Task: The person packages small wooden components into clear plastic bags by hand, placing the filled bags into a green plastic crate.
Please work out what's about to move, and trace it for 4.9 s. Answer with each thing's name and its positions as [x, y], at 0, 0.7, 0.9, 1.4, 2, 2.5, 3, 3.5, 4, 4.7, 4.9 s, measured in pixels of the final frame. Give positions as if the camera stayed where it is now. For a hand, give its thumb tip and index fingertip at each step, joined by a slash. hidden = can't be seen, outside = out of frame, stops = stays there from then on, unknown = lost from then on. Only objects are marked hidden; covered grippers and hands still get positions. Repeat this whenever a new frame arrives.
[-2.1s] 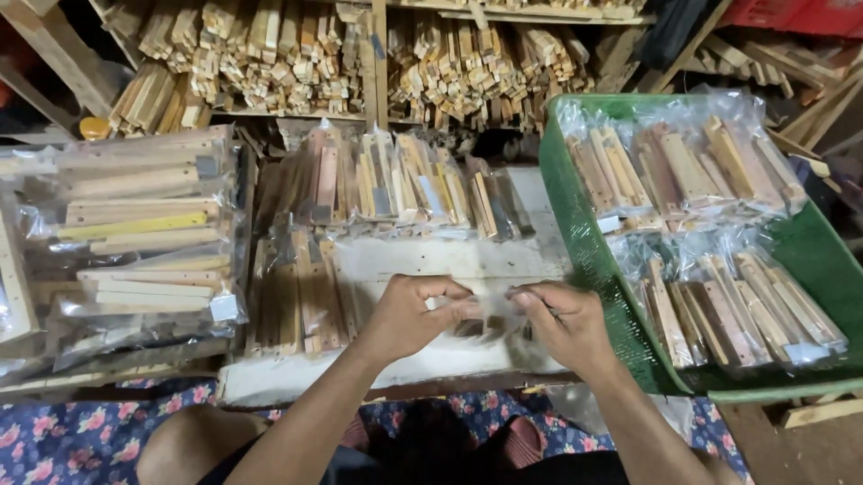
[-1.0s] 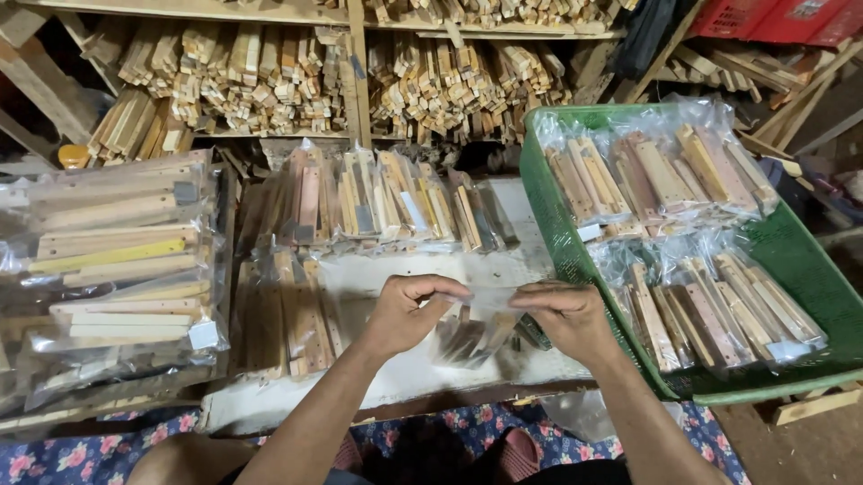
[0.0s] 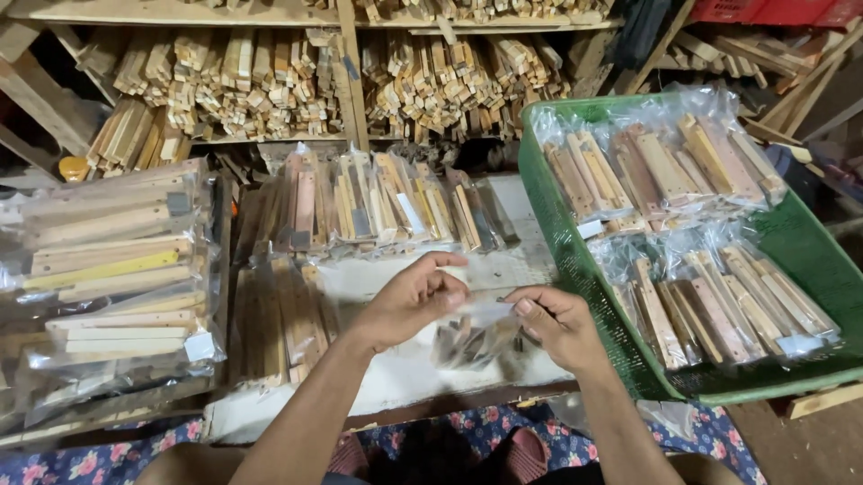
clear bag of wooden sticks: [475, 334] [491, 325] [484, 322] [500, 328] [485, 333] [493, 325] [477, 311] [486, 315] [486, 328] [490, 323] [480, 316]
small dark stapler with orange tip: hidden hidden hidden hidden hidden hidden [535, 307] [548, 298] [516, 311] [508, 300] [524, 291]
left hand: [455, 298]/[468, 272] [493, 301]/[503, 314] [487, 294]/[502, 298] [489, 294]/[501, 292] [507, 316]/[506, 291] [499, 315]/[493, 300] [471, 281]/[474, 278] [483, 284]/[490, 280] [488, 293]/[502, 294] [510, 315]/[502, 280] [490, 341]/[480, 300]
right hand: [519, 301]/[505, 300] [504, 290]/[505, 279] [505, 290]/[494, 292] [522, 298]/[515, 295] [492, 329]/[496, 281] [487, 302]/[502, 304] [511, 311]/[523, 291] [524, 311]/[536, 279] [502, 325]/[508, 288] [509, 304]/[500, 284] [508, 300]/[511, 277]

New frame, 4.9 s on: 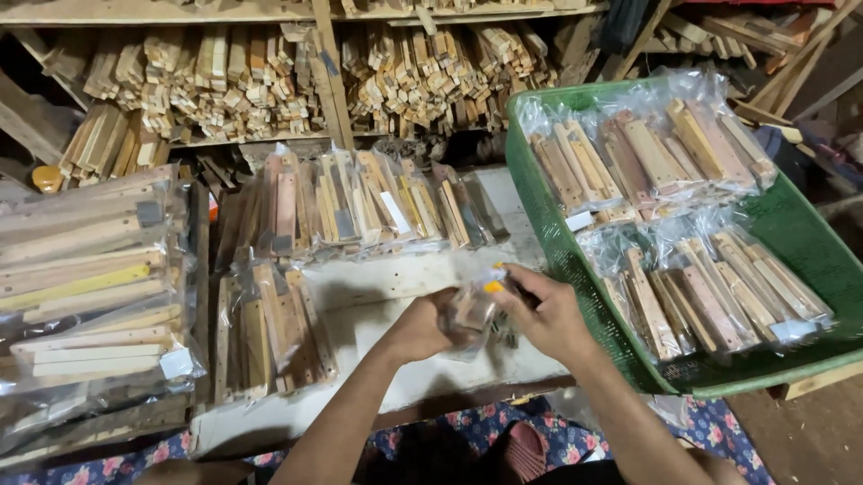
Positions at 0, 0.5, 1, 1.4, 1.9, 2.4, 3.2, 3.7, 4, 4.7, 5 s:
clear bag of wooden sticks: [469, 315] [464, 311] [445, 192] [435, 188] [437, 201] stops
clear bag of wooden sticks: [653, 303] [653, 303] [653, 303] [653, 303] [650, 306] [667, 304] [564, 276] [455, 333] [451, 338] [458, 355] [450, 363]
small dark stapler with orange tip: [514, 287] [533, 315] hidden hidden hidden hidden [535, 328] stops
left hand: [480, 340]/[470, 298] [458, 281]/[449, 287] [449, 185]/[425, 177] [462, 198]/[437, 192] [602, 228]/[602, 220] [638, 244]/[626, 225] [538, 217]/[552, 229] [445, 281]/[460, 293] [439, 311]/[449, 301] [483, 390]/[447, 292] [457, 354]/[449, 320]
right hand: [497, 297]/[500, 274] [523, 323]/[531, 300] [453, 212]/[458, 214] [462, 234]/[468, 233] [633, 269]/[631, 264] [661, 274]/[667, 278] [604, 238]/[614, 234] [518, 334]/[517, 332] [498, 335]/[506, 340] [493, 345]/[526, 336] [501, 347]/[527, 336]

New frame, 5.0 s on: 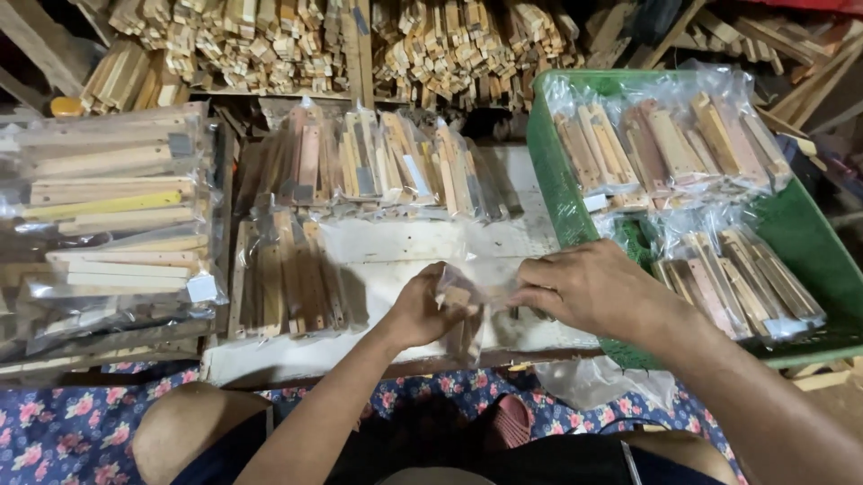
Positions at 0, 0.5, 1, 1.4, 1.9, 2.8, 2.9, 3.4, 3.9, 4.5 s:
clear bag of wooden sticks: [462, 313] [478, 322] [489, 289] [482, 286] [480, 280] [481, 283] [481, 284] [476, 272] [468, 278] [443, 278]
left hand: [465, 314]/[459, 282] [468, 276]/[472, 280] [460, 264]/[466, 260] [468, 264]/[467, 240] [455, 256]/[470, 248] [478, 250]/[486, 252] [483, 261]/[489, 262] [487, 247]/[496, 249] [481, 252]/[488, 252] [457, 260]/[456, 249]
right hand: [514, 300]/[538, 294] [526, 295]/[536, 291] [545, 273]/[552, 271] [510, 267]/[511, 254] [529, 262]/[518, 262] [523, 261]/[512, 265] [510, 262]/[503, 269] [497, 259]/[494, 263] [487, 267]/[483, 279] [450, 277]/[451, 268]

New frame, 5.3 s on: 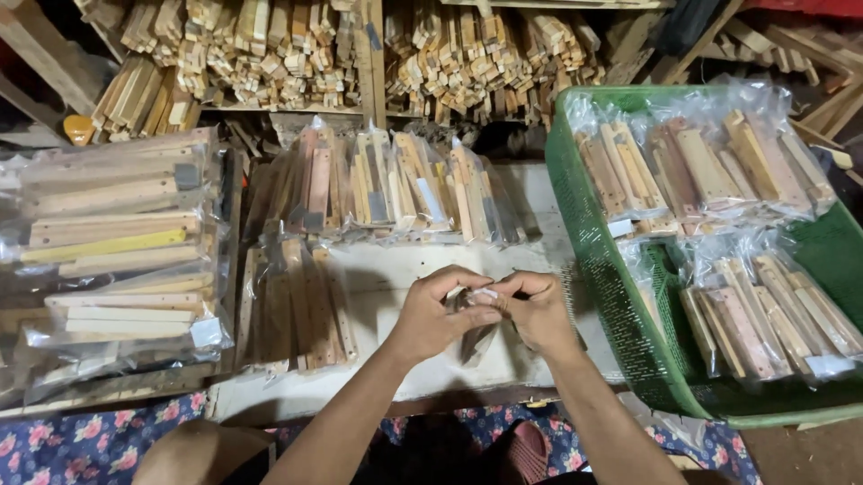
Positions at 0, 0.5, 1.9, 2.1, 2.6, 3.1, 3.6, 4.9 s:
clear bag of wooden sticks: [477, 327] [484, 321] [492, 315] [497, 311] [478, 304] [427, 314] [360, 168] [358, 178]
left hand: [500, 323]/[488, 289] [487, 290]/[487, 282] [498, 291]/[511, 291] [513, 302]/[513, 270] [490, 327]/[479, 302] [432, 298]/[418, 294] [352, 200]/[338, 190] [689, 269]/[675, 259]
right hand: [476, 295]/[482, 290] [498, 287]/[497, 278] [508, 320]/[516, 285] [510, 312]/[515, 284] [525, 297]/[531, 270] [524, 321]/[540, 307] [373, 207]/[381, 176] [693, 264]/[699, 260]

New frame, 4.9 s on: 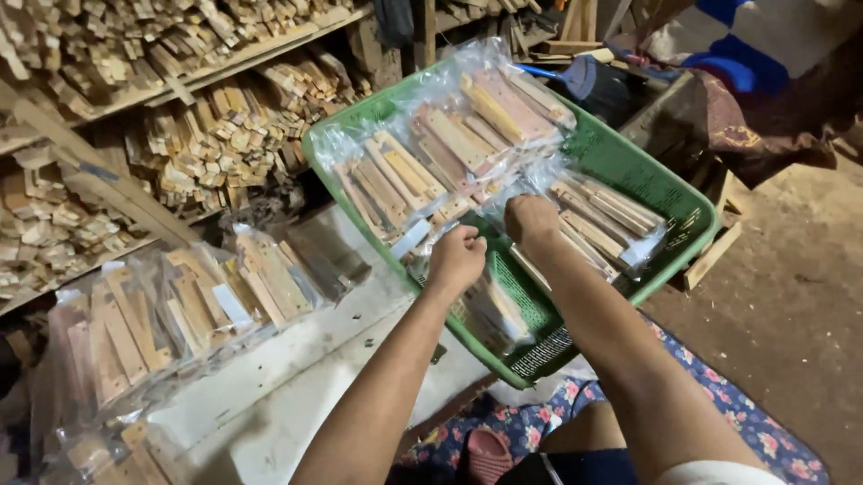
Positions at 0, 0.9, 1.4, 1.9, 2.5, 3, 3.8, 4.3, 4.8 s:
clear bag of pinkish wooden sticks: [564, 253] [564, 257] [336, 301] [259, 455] outside [235, 483] [256, 478] [251, 475] [245, 470]
left hand: [486, 242]/[479, 235] [551, 231]/[521, 208] [364, 265]/[359, 229] [269, 414]/[293, 396] [236, 424]/[256, 411] [226, 425]/[252, 415] [233, 422]/[259, 413] [237, 442]/[234, 414] [221, 429]/[220, 424]
right hand: [512, 221]/[516, 214] [554, 217]/[558, 211] [318, 190]/[341, 186] [284, 401]/[296, 398] [272, 447]/[270, 404] [286, 421]/[329, 390] [312, 436]/[328, 379] [311, 404]/[305, 384] [319, 386]/[317, 396]

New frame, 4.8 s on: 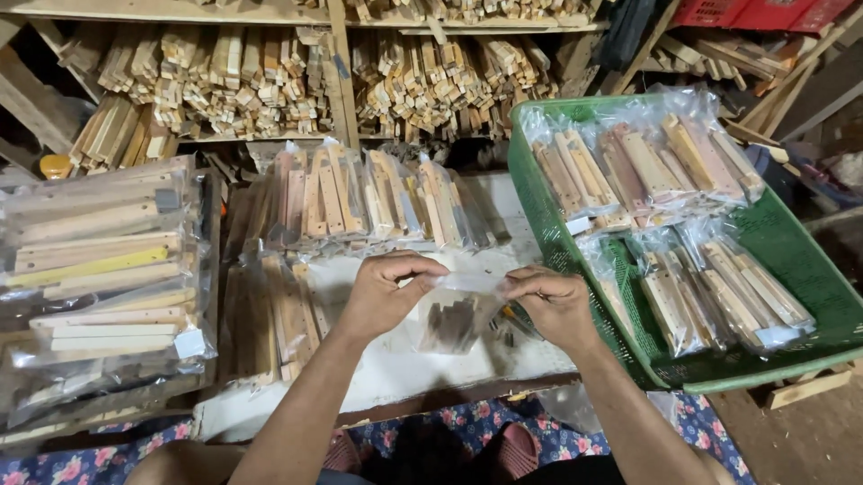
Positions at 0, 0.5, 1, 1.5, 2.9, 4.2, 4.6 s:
clear bag of pinkish wooden sticks: [456, 314] [457, 312] [463, 318] [463, 313] [465, 313] [468, 315] [470, 304]
small dark stapler with orange tip: [520, 321] [520, 321] hidden hidden hidden [503, 295] [499, 288]
left hand: [436, 279]/[443, 275] [470, 296]/[458, 250] [477, 285]/[482, 280] [477, 287]/[484, 286] [463, 283]/[460, 280] [466, 280]/[487, 280] [482, 283]/[484, 265]
right hand: [507, 288]/[504, 294] [510, 286]/[507, 297] [509, 292]/[500, 285] [492, 278]/[486, 273] [472, 289]/[478, 292] [489, 306]/[491, 273] [485, 295]/[483, 273]

